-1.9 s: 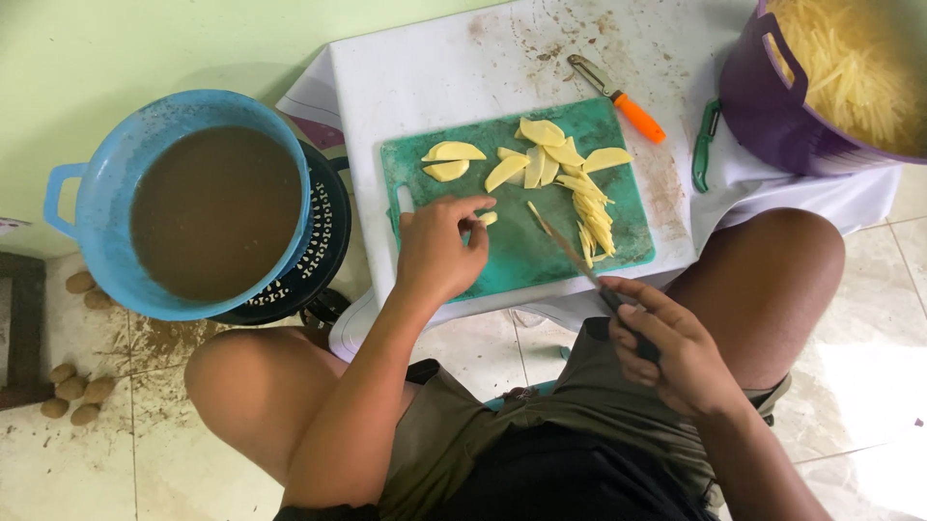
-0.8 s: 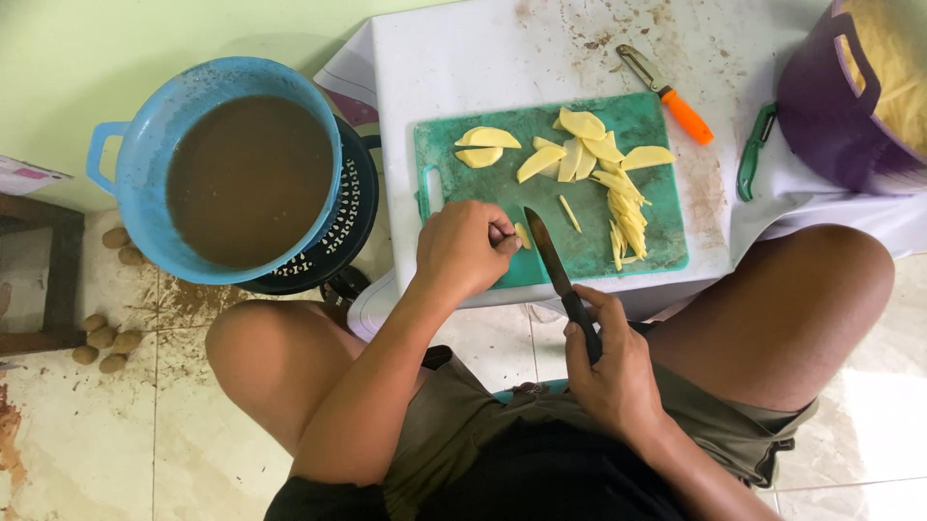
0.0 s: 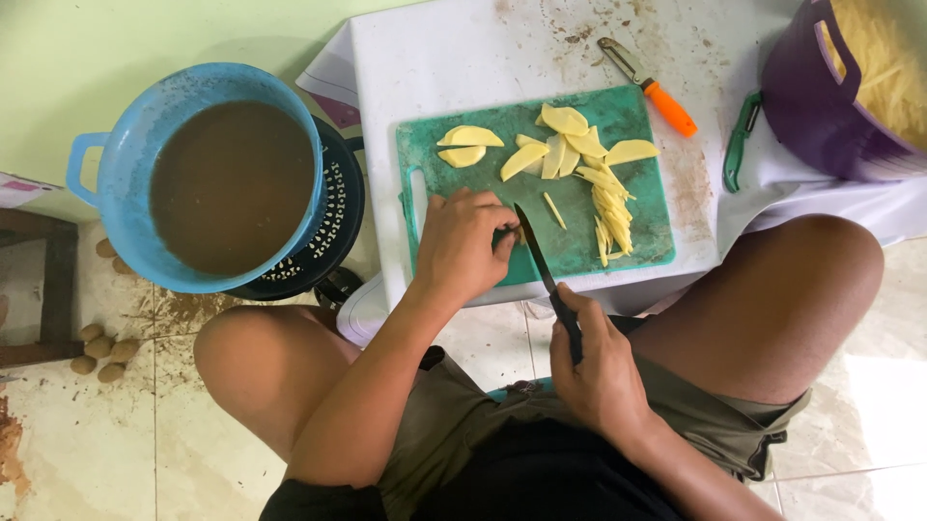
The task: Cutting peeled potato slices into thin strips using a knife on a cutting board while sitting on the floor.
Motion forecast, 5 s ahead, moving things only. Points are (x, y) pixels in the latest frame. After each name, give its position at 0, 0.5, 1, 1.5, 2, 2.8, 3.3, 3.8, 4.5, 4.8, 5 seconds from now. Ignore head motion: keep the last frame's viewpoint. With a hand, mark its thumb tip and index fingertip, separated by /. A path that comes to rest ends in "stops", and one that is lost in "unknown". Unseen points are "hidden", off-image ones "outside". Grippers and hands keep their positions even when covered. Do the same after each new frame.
black-handled knife: (552, 288) (551, 278) (544, 269) (553, 278) (546, 272) (547, 276) (553, 289) (541, 275) (588, 285) (582, 289) (558, 299)
small potato slice piece: (519, 236) (522, 233) (519, 234) (523, 234) (527, 228) (521, 230) (518, 230) (529, 228) (547, 225) stops
left hand: (505, 236)/(513, 234) (505, 234)/(510, 233) (507, 231)/(512, 235) (502, 234)/(505, 243) (501, 232)/(505, 242) (506, 232)/(505, 237) (492, 235)/(493, 247) (492, 233)/(495, 242) (527, 254)/(540, 232) (535, 276)/(554, 235) (507, 229)/(542, 187)
right hand: (560, 335)/(566, 292) (566, 324)/(563, 277) (561, 309)/(549, 268) (570, 329)/(566, 286) (563, 315)/(557, 273) (559, 311)/(550, 280) (567, 333)/(565, 293) (557, 321)/(553, 274) (606, 327)/(588, 287) (602, 334)/(588, 294) (580, 346)/(575, 302)

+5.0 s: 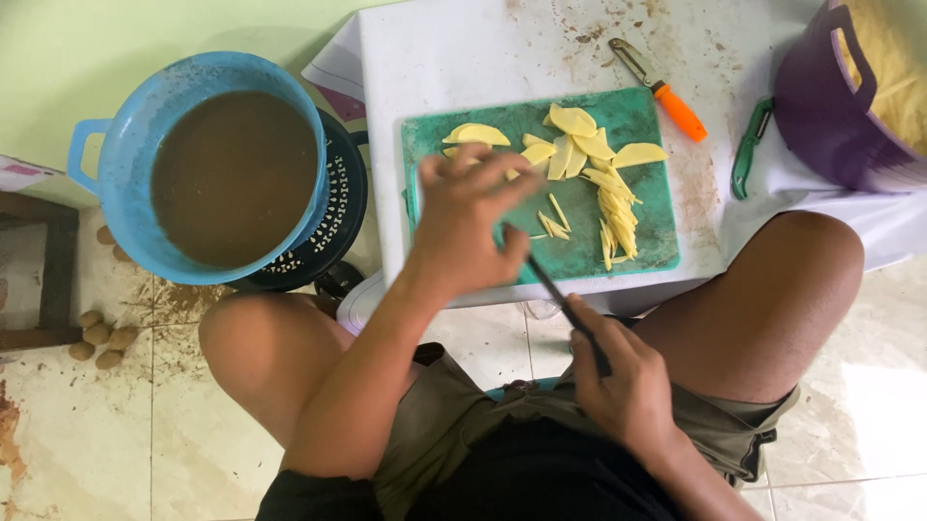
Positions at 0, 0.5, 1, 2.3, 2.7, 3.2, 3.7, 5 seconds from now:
black-handled knife: (559, 298) (609, 277) (610, 274) (542, 265) (533, 266) (536, 274) (538, 276) (539, 267)
half-moon potato slice: (481, 133) (489, 135) (488, 132) (508, 226) stops
left hand: (508, 226)/(544, 185) (477, 147)/(483, 129) (473, 143)/(478, 130) (488, 231)/(496, 234) (486, 235)/(497, 232) (486, 231)/(492, 238) (482, 238)/(494, 243) (496, 232)/(495, 243)
right hand: (580, 345)/(576, 301) (621, 320)/(626, 280) (621, 317)/(628, 276) (561, 317)/(552, 268) (553, 322)/(544, 267) (554, 331)/(546, 273) (557, 330)/(548, 275) (560, 311)/(540, 264)

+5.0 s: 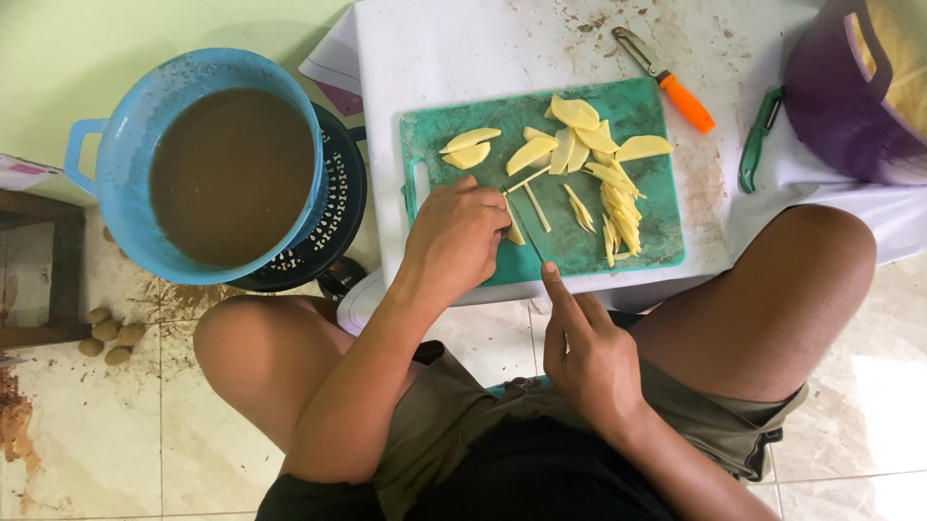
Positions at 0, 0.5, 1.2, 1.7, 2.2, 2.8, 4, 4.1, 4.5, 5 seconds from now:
black-handled knife: (543, 265) (561, 252) (527, 248) (546, 266) (542, 252) (540, 249) (543, 262) (535, 266) (528, 255) (532, 266)
thin potato strip: (527, 178) (545, 155) stops
right hand: (565, 310)/(544, 262) (580, 302)/(566, 252) (550, 301)/(532, 250) (563, 324)/(554, 268) (564, 303)/(545, 253) (561, 300)/(542, 250) (561, 315)/(545, 262) (555, 315)/(535, 264) (549, 309)/(530, 256) (555, 317)/(533, 265)

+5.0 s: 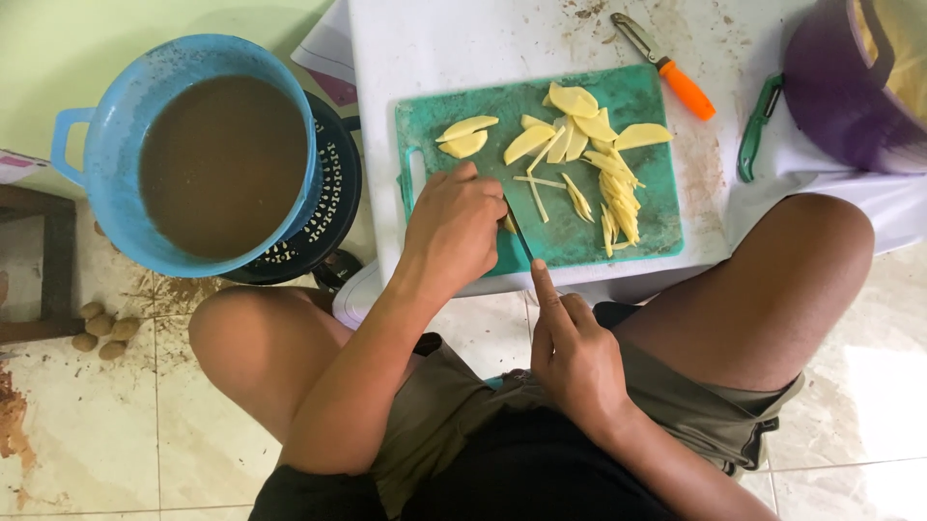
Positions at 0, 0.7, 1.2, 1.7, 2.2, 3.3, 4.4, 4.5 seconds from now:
black-handled knife: (532, 260) (542, 255) (528, 262) (533, 259) (523, 249) (542, 250) (569, 266) (591, 262)
left hand: (490, 215)/(486, 233) (493, 218)/(487, 232) (488, 216)/(485, 234) (490, 212)/(486, 236) (499, 209)/(489, 230) (493, 217)/(492, 230) (502, 209)/(494, 222) (507, 206)/(507, 210)
right hand: (554, 312)/(532, 259) (560, 310)/(546, 256) (550, 316)/(529, 260) (553, 312)/(537, 256) (544, 303)/(525, 249) (559, 301)/(547, 248) (599, 317)/(580, 272) (615, 302)/(593, 260)

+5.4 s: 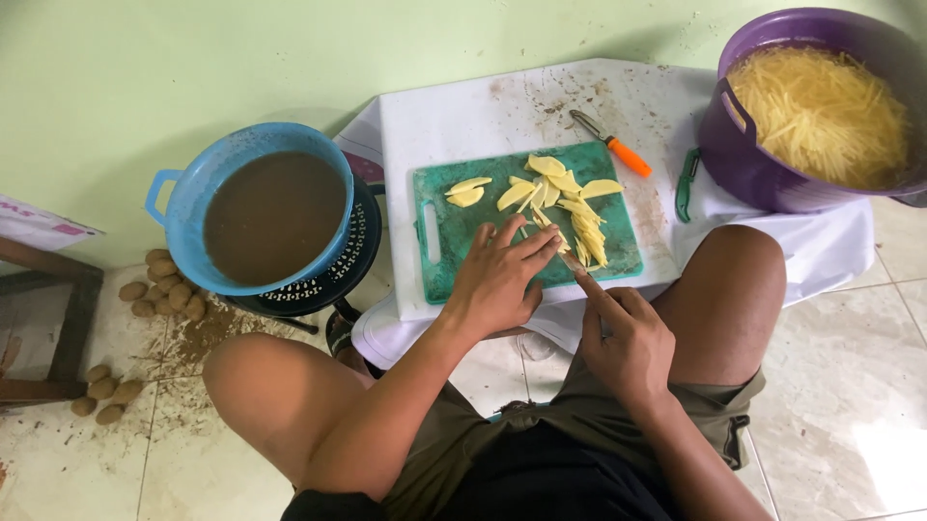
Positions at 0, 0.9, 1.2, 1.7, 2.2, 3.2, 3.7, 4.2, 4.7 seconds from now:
black-handled knife: (582, 274) (563, 285) (555, 287) (559, 272) (570, 263) (562, 254) (529, 269) (523, 268) (513, 265)
half-moon potato slice: (468, 185) (468, 185) (468, 185) (468, 185) (475, 180) (471, 251) (484, 231) stops
left hand: (534, 283)/(555, 243) (540, 293)/(533, 243) (502, 250)/(493, 193) (475, 204)/(477, 167) (461, 188)/(465, 168) (458, 241)/(475, 235) (474, 249)/(477, 232) (476, 244)/(473, 232) (469, 237)/(472, 226)
right hand: (598, 300)/(577, 271) (591, 310)/(574, 292) (572, 320)/(571, 284) (566, 307)/(573, 269) (576, 296)/(585, 261) (580, 286)/(574, 249) (545, 307)/(539, 266) (535, 300)/(530, 264) (526, 291)/(519, 258)

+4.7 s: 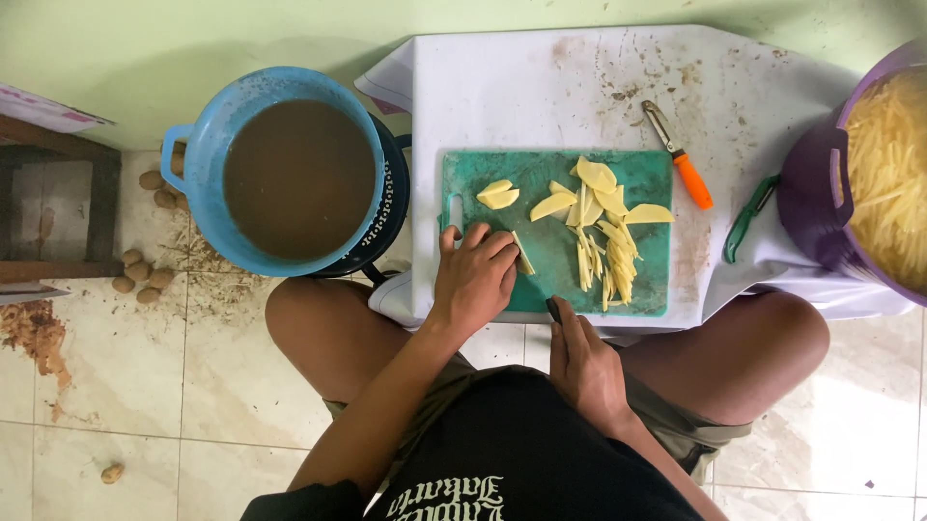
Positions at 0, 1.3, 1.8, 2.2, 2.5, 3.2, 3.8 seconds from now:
black-handled knife: (550, 301) (568, 313) (551, 308) (549, 300) (557, 311) (552, 308) (545, 289)
right hand: (558, 330)/(558, 296) (574, 342)/(584, 350) (559, 333)/(571, 338) (556, 327)/(568, 335) (564, 339)/(575, 346) (560, 335)/(571, 339) (551, 313)/(567, 322)

